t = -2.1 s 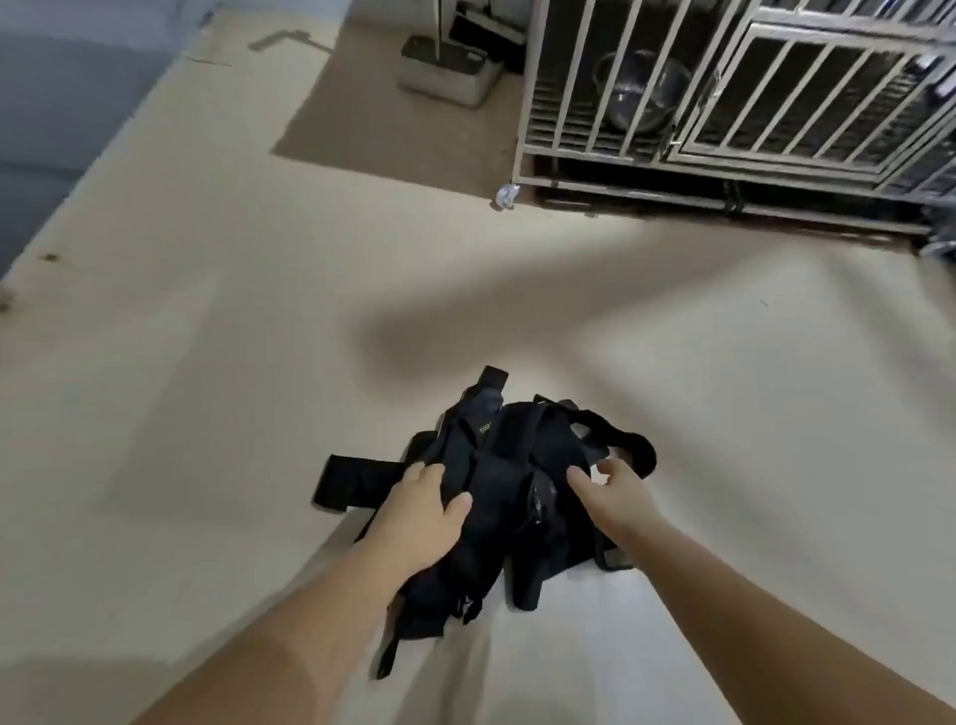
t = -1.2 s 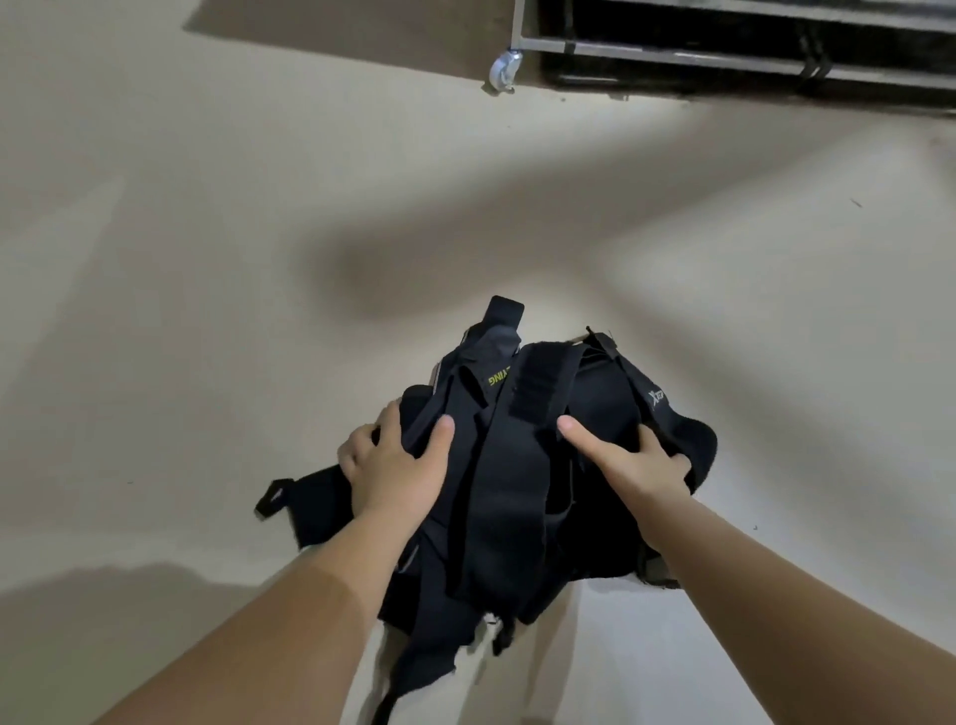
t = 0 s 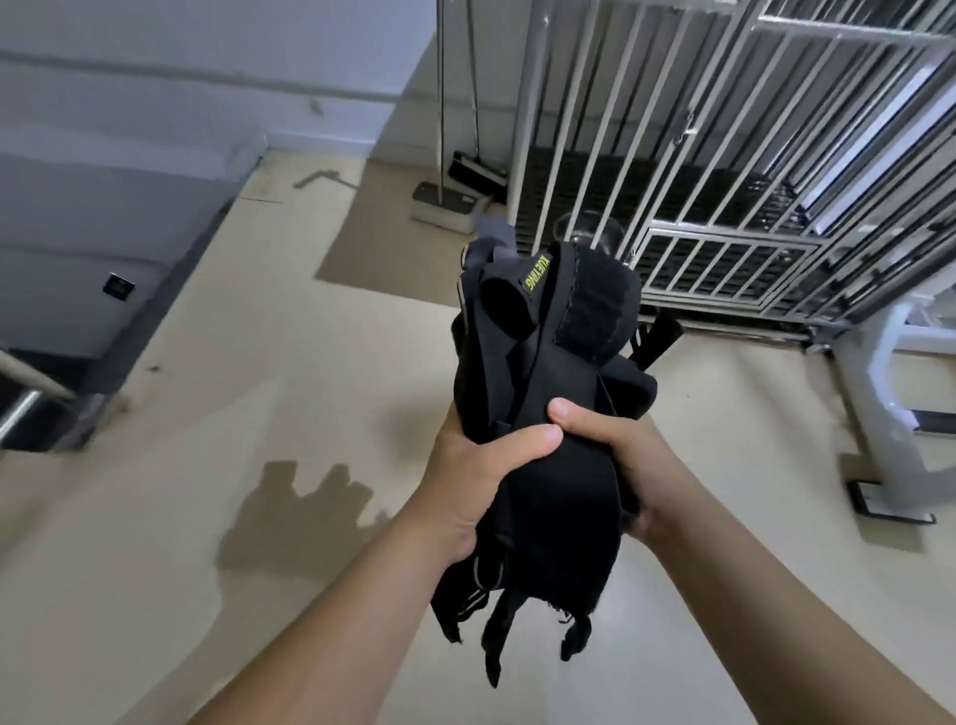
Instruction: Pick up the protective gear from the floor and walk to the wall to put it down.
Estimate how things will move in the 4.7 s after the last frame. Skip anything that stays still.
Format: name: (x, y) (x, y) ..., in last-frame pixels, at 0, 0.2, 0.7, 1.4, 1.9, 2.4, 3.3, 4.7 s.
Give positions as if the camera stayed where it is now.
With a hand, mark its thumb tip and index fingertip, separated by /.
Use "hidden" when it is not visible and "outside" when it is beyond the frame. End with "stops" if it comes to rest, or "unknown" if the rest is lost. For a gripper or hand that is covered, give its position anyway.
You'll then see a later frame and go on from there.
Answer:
bundle of black protective gear: (545, 441) (594, 288) hidden hidden hidden hidden hidden hidden
left hand: (554, 446)/(537, 393) (618, 296)/(575, 195) unknown
right hand: (549, 416)/(540, 390) (608, 223)/(574, 220) unknown

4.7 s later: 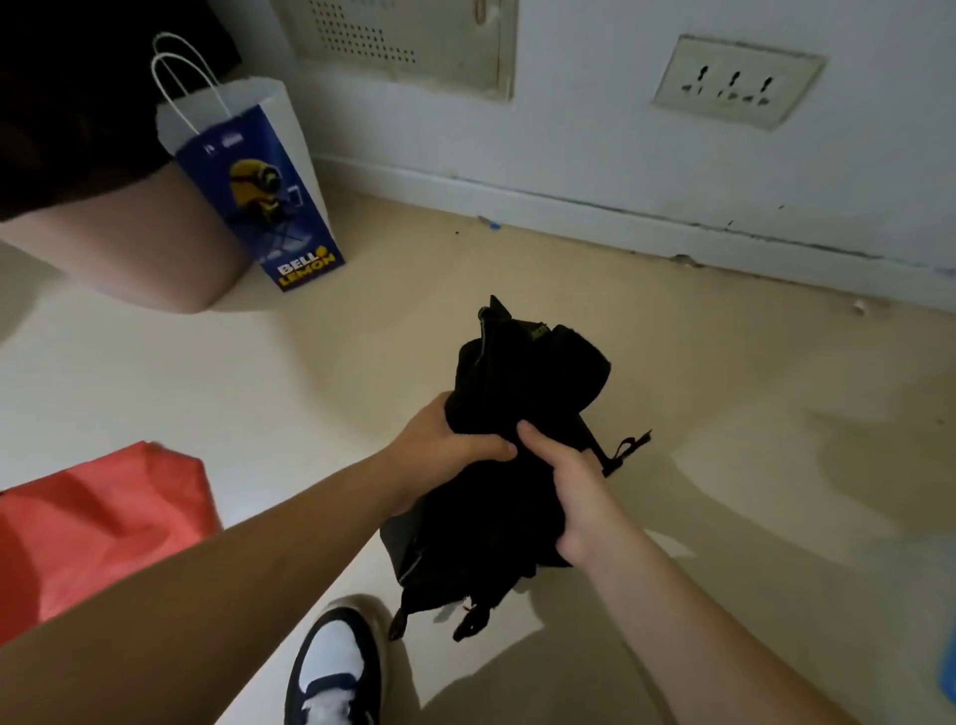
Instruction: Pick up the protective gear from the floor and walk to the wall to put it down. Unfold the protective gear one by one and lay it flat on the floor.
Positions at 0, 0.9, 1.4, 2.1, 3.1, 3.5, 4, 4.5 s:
bundle of black protective gear: (500, 471) (448, 446) (430, 414) outside (424, 685) outside stops
black MCYO wrist wrap: hidden hidden (542, 381) (775, 628) (797, 707) (815, 567) (807, 575) (863, 561)
black MCYO wrist wrap: hidden hidden hidden hidden (600, 440) (621, 446) (603, 599) (642, 460)
left hand: (513, 454)/(502, 411) (458, 413)/(437, 372) (533, 498)/(572, 485) (639, 424)/(624, 427) (629, 417)/(631, 428) (662, 236)/(687, 292) (762, 366)/(777, 414) (634, 388)/(699, 395)
right hand: (508, 419)/(528, 423) (497, 412)/(484, 407) (539, 320)/(508, 338) (816, 690)/(676, 540) (812, 493)/(821, 454) (885, 420)/(843, 354) (781, 392)/(755, 332) outside/(881, 310)

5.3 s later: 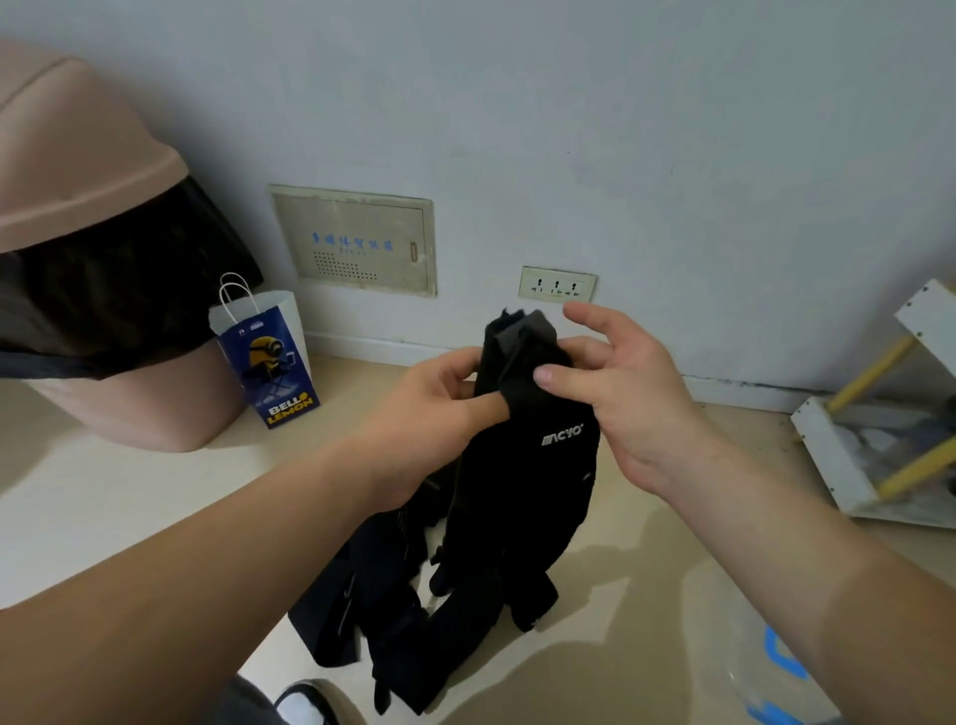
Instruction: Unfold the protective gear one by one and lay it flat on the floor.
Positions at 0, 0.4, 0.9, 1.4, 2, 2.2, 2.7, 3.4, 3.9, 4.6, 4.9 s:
black MCYO wrist wrap: (538, 463) (536, 454) (524, 447) (543, 459) (541, 472) (541, 473) (537, 483) (501, 486) (514, 489) (543, 463) (539, 421)
left hand: (523, 404)/(535, 371) (530, 365)/(530, 346) (507, 388)/(514, 358) (527, 385)/(541, 358) (532, 392)/(543, 373) (524, 397)/(527, 374) (495, 373)/(515, 359) (486, 349)/(482, 322) (504, 364)/(504, 331) (569, 457)/(572, 439) (536, 377)/(543, 378)
right hand: (539, 375)/(558, 309) (551, 351)/(528, 374) (543, 362)/(536, 343) (550, 364)/(548, 338) (546, 378)/(551, 362) (552, 375)/(550, 363) (536, 394)/(528, 388) (527, 382)/(526, 392) (529, 377)/(523, 374) (606, 291)/(561, 329) (611, 288)/(563, 315)

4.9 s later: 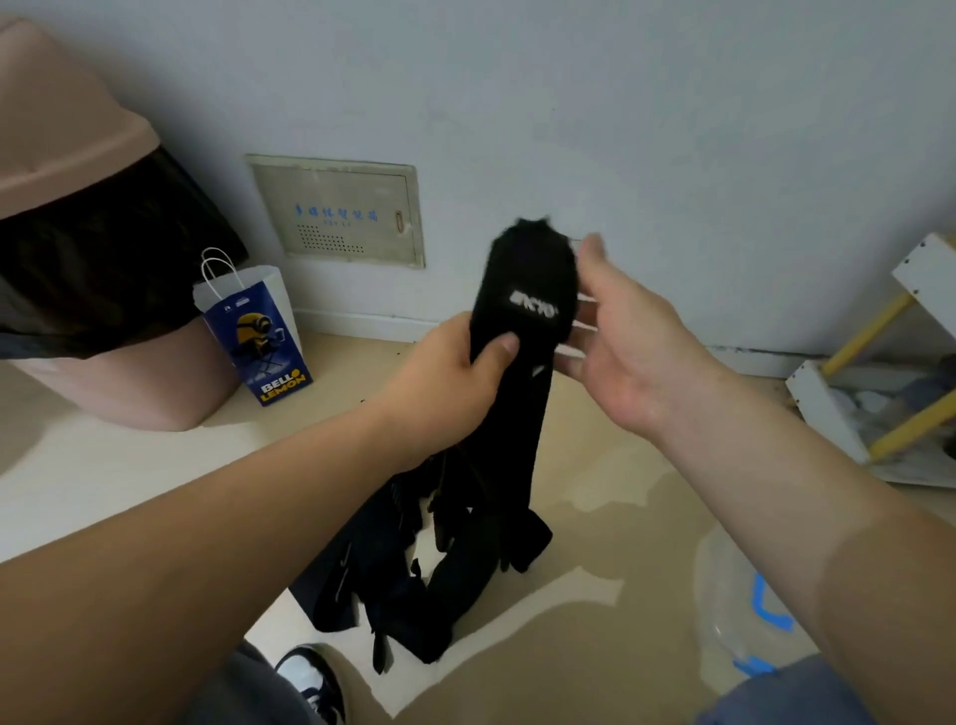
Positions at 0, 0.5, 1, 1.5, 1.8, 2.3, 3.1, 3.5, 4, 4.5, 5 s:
black MCYO wrist wrap: (515, 381) (478, 389) (512, 395) (543, 358) (552, 363) (580, 360) (522, 413) (540, 420) (603, 464) (722, 487) (621, 518)
black XTEP wrist wrap: hidden hidden (525, 509) (549, 508) (534, 549) (381, 548) (465, 569) stops
left hand: (510, 336)/(519, 338) (455, 271)/(474, 276) (441, 370)/(453, 373) (527, 476)/(522, 422) (491, 441)/(496, 434) (425, 443)/(424, 438) (478, 309)/(489, 306) (525, 392)/(551, 332) (609, 408)/(644, 380) (756, 501)/(736, 498) (615, 517)/(615, 500)
right hand: (585, 241)/(538, 273) (488, 300)/(471, 312) (552, 262)/(523, 267) (597, 244)/(557, 260) (603, 245)/(542, 275) (626, 240)/(592, 248) (520, 356)/(498, 373) (558, 312)/(514, 338) (616, 357)/(610, 344) (793, 397)/(805, 360) (661, 428)/(670, 406)

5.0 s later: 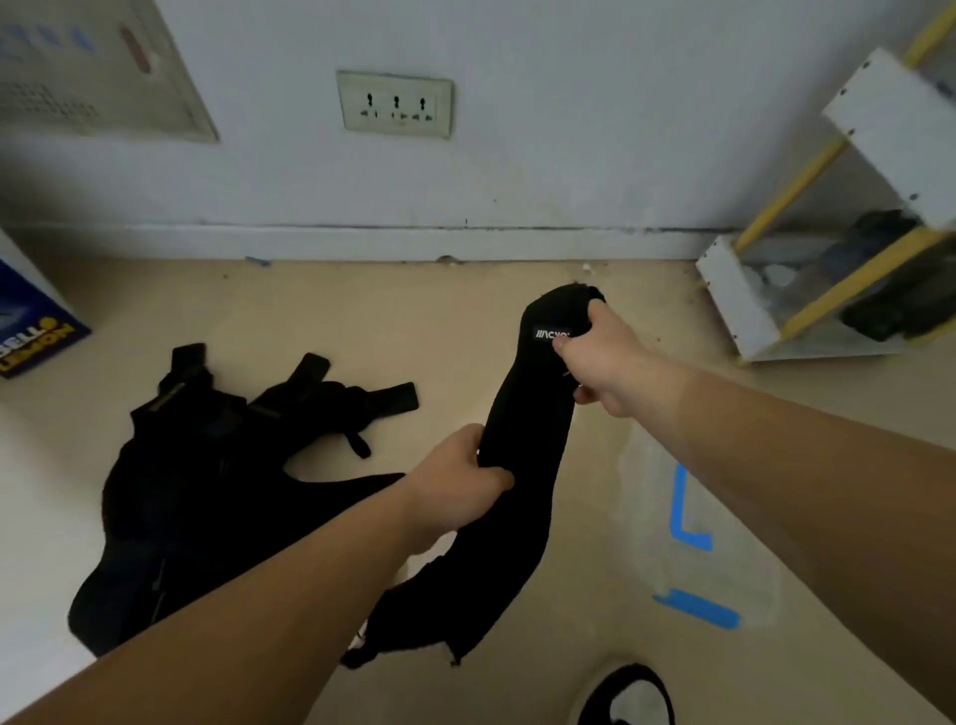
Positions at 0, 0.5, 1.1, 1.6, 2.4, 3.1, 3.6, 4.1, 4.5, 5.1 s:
black MCYO wrist wrap: (520, 463) (529, 435) (526, 446) stops
black XTEP wrist wrap: (344, 508) (344, 508) (344, 508) (344, 508) (344, 508) (350, 548) (362, 528) (395, 469) (392, 476) (393, 478)
left hand: (508, 474)/(509, 447) (539, 494)/(536, 496) (496, 533)/(493, 542) (472, 519)/(475, 527) (415, 477)/(414, 483) (301, 557)/(317, 510) (305, 449)/(301, 465) (293, 494)/(285, 492) (172, 530)/(176, 501) (282, 476)/(296, 439)
right hand: (563, 343)/(573, 312) (546, 328)/(546, 298) (503, 469)/(515, 418) (518, 513)/(535, 493) (472, 505)/(485, 522) (382, 509)/(369, 499) (348, 531)/(351, 517) (395, 433)/(384, 432) (399, 438)/(390, 439) (406, 442)/(389, 447)

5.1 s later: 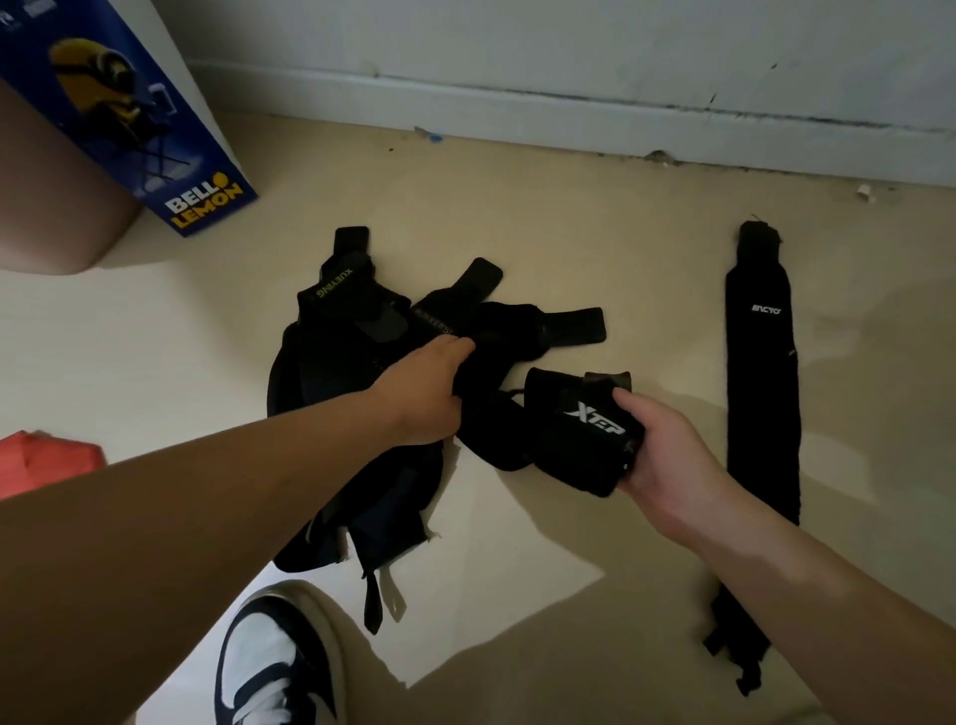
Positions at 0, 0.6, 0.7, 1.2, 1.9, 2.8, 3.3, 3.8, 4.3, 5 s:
bundle of black protective gear: (366, 396) (344, 410) (346, 424) (318, 421) (331, 425) (291, 418) (291, 418) (291, 418) (324, 429) (312, 433)
black XTEP wrist wrap: (575, 429) (521, 447) (521, 461) (508, 430) (495, 464) (429, 441) (436, 391) (446, 379) (510, 333) (540, 296)
black XTEP wrist wrap: (515, 329) (515, 329) (515, 329) (515, 329) (509, 367) (481, 334) (496, 316) (482, 330) (451, 321) (448, 310)
left hand: (455, 401)/(470, 359) (380, 389)/(379, 349) (363, 421)/(371, 380) (377, 458)/(381, 465) (391, 419)/(396, 386) (355, 340)/(412, 359) (413, 339)/(428, 331) (396, 326)/(418, 324) (453, 408)/(436, 372) (385, 372)/(384, 362)
right hand: (615, 393)/(584, 393) (535, 414)/(519, 417) (526, 428)/(510, 433) (483, 385)/(487, 402) (524, 399)/(542, 356) (490, 294)/(511, 310) (483, 251)/(500, 297) (455, 273)/(447, 316) (498, 242)/(487, 276) (441, 162)/(480, 229)

